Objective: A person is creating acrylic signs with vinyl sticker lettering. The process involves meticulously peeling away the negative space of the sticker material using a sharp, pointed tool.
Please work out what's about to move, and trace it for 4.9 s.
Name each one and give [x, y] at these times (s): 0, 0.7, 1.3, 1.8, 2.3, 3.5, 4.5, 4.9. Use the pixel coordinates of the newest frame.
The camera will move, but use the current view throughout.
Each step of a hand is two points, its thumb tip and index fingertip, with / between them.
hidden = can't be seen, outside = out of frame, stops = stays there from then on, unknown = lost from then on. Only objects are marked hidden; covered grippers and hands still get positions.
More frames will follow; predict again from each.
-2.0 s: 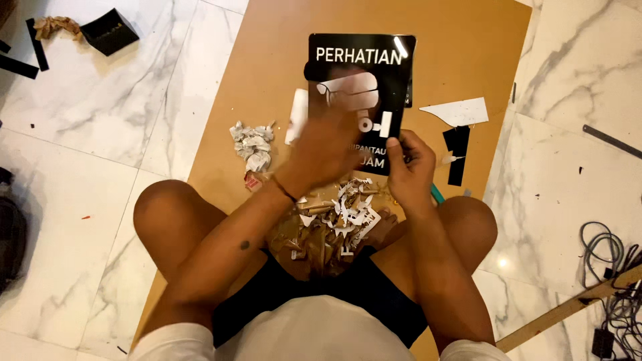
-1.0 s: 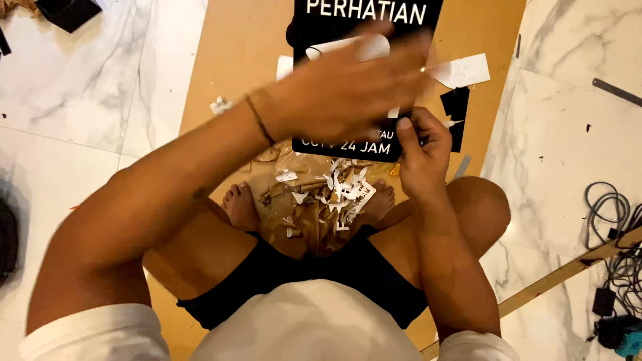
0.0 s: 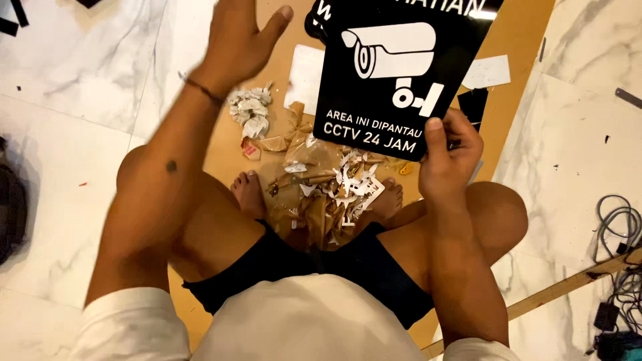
black acrylic CCTV warning sign: [396, 62] [341, 43] outside [374, 117] [353, 130] [340, 140] stops
brown protective backing sheet: hidden [341, 43] outside [376, 130] [353, 130] [360, 150] stops
right hand: [434, 118]/[429, 134] [368, 150]/[364, 110] [440, 93]/[442, 79] [397, 101]/[397, 98] [428, 118]/[419, 72] [408, 103]/[394, 95] [394, 104]/[395, 103] [394, 105]/[395, 104]

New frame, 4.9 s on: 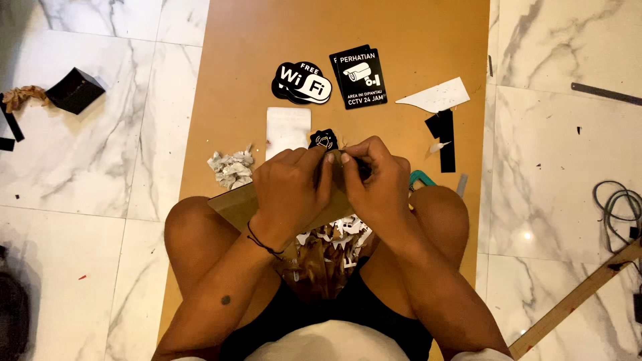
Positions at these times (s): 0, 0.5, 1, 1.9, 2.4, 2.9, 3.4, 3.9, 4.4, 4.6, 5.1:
black acrylic CCTV warning sign: [303, 199] [304, 199] [307, 203] [319, 161] [326, 159] [327, 153] [322, 148] [319, 173] [306, 157] [308, 158] [314, 153]
brown protective backing sheet: [326, 206] [327, 206] [319, 205] [329, 143] [329, 157] [336, 146] [325, 142] [316, 168] [312, 144] [313, 145] [316, 163]
left hand: [330, 154]/[326, 155] [330, 156]/[329, 159] [319, 156]/[325, 149] [319, 158]/[327, 149] [323, 158]/[331, 151] [320, 156]/[326, 151] [319, 162]/[328, 136] [276, 130]/[294, 137] [248, 113]/[267, 116] [256, 122]/[273, 122] [298, 128]/[294, 99]
right hand: [345, 156]/[346, 156] [345, 160]/[344, 160] [347, 155]/[344, 153] [331, 148]/[334, 154] [338, 152]/[340, 156] [339, 148]/[337, 156] [329, 150]/[327, 158] [322, 152]/[321, 162] [324, 149]/[324, 153] [320, 132]/[322, 135] [311, 129]/[326, 151]

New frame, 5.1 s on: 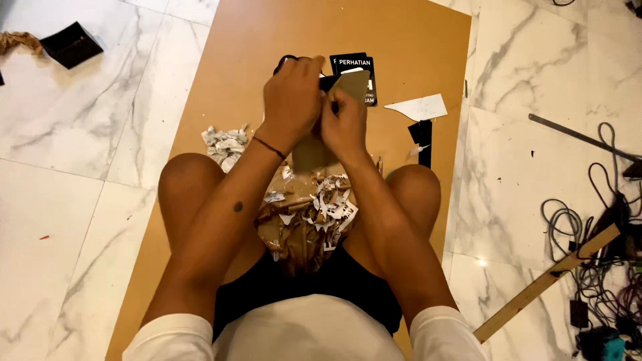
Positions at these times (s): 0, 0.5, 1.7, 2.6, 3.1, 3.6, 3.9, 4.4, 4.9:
black acrylic CCTV warning sign: [326, 115] [319, 122] [288, 104] [277, 93] [277, 83] [270, 79] [262, 73] [237, 81] [217, 83]
brown protective backing sheet: [326, 125] [314, 130] [309, 124] [326, 136] [329, 127] [326, 136] [315, 142] [305, 164] [306, 190]
left hand: [315, 91]/[318, 62] [318, 82]/[318, 73] [281, 59]/[255, 82] [237, 51]/[224, 83] [225, 68]/[228, 100] [241, 104]/[261, 118] [236, 101]/[256, 111] [210, 114]/[232, 122] [177, 109]/[204, 123]
right hand: [327, 93]/[337, 115] [323, 98]/[322, 111] [317, 140]/[323, 157] [348, 167]/[359, 191] [335, 174]/[326, 188] [319, 180]/[316, 202] [313, 194]/[313, 215] [322, 219]/[325, 238] [336, 247]/[349, 258]

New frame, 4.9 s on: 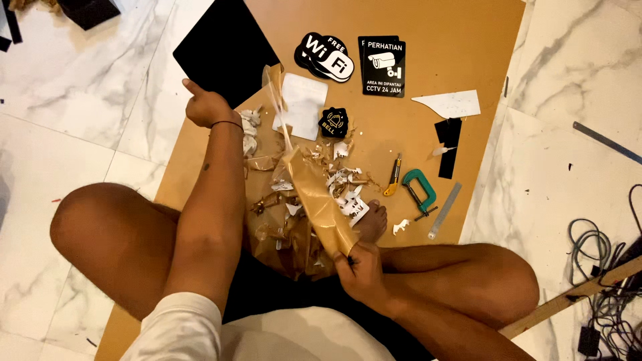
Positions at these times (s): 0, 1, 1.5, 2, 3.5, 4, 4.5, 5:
black acrylic CCTV warning sign: [228, 55] [323, 95] [326, 101] [341, 105] [366, 115] [379, 134] [377, 131] [276, 70]
brown protective backing sheet: [311, 186] [327, 163] [342, 154] [346, 153] [359, 157] [356, 163] [353, 176] [233, 119]
left hand: [183, 82]/[212, 98] [245, 87]/[264, 114] [249, 99]/[269, 122] [308, 112]/[291, 124] [307, 133]/[299, 130] [323, 141]/[313, 145] [317, 136]/[304, 143] [246, 96]/[239, 98]
right hand: [336, 250]/[349, 264] [369, 149]/[370, 139] [376, 134]/[380, 139] [389, 132]/[391, 134] [394, 141]/[396, 135] [390, 148]/[389, 137] [403, 149]/[397, 146] [348, 210]/[343, 192]

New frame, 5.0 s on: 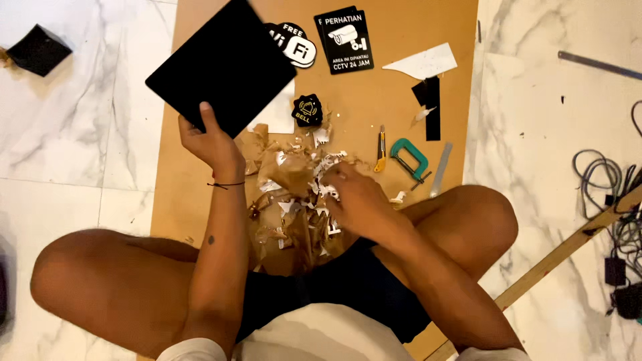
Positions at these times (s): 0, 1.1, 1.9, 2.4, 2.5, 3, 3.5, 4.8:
black acrylic CCTV warning sign: [223, 68] [289, 49] [341, 44] stops
white vinyl-covered acrylic sign: [277, 112] [277, 112] [277, 112] [169, 45] [174, 56] [178, 67] [198, 70] [159, 79]
yellow-handled pointed craft knife: hidden hidden hidden [327, 287] [314, 276] [326, 264] [322, 262] [330, 272]
left hand: [208, 101]/[202, 104] [296, 81]/[304, 61] [186, 55]/[173, 40] [250, 105]/[207, 88] [253, 108]/[213, 92] [246, 110]/[208, 103] [271, 123]/[232, 105] [234, 130]/[222, 126]
right hand: [330, 198]/[322, 181] [336, 210]/[337, 214] [343, 224]/[354, 222] [323, 302]/[325, 285] [317, 302]/[318, 271] [324, 257]/[331, 243] [320, 258]/[328, 243] [327, 260]/[332, 242]

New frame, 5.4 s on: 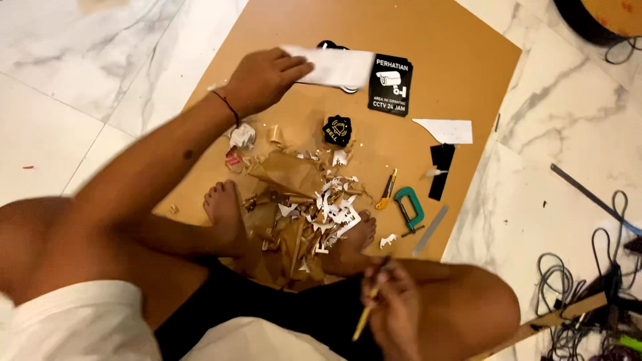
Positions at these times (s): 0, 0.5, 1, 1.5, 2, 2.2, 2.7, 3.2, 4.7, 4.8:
white vinyl-covered acrylic sign: [323, 67] [384, 74] [357, 67] [352, 142] [331, 169] [330, 171] [317, 173] stops
yellow-handled pointed craft knife: [370, 299] [452, 125] [407, 151] [427, 140] [420, 143] [416, 147] [397, 151] [398, 152] [391, 154] [403, 155]
left hand: [299, 73]/[313, 65] [364, 94]/[378, 90] [338, 23]/[330, 24] [382, 88]/[378, 24] [381, 129]/[367, 123] [378, 125]/[367, 120] [370, 130]/[353, 127] [368, 131]/[351, 129] stops
right hand: [376, 279]/[379, 275] [453, 101]/[454, 103] [405, 130]/[408, 122] [406, 126]/[410, 117] [420, 140]/[408, 122] [411, 136]/[399, 136] [386, 142]/[376, 138] [385, 144]/[377, 140] [385, 145]/[380, 143] [389, 141]/[384, 138]

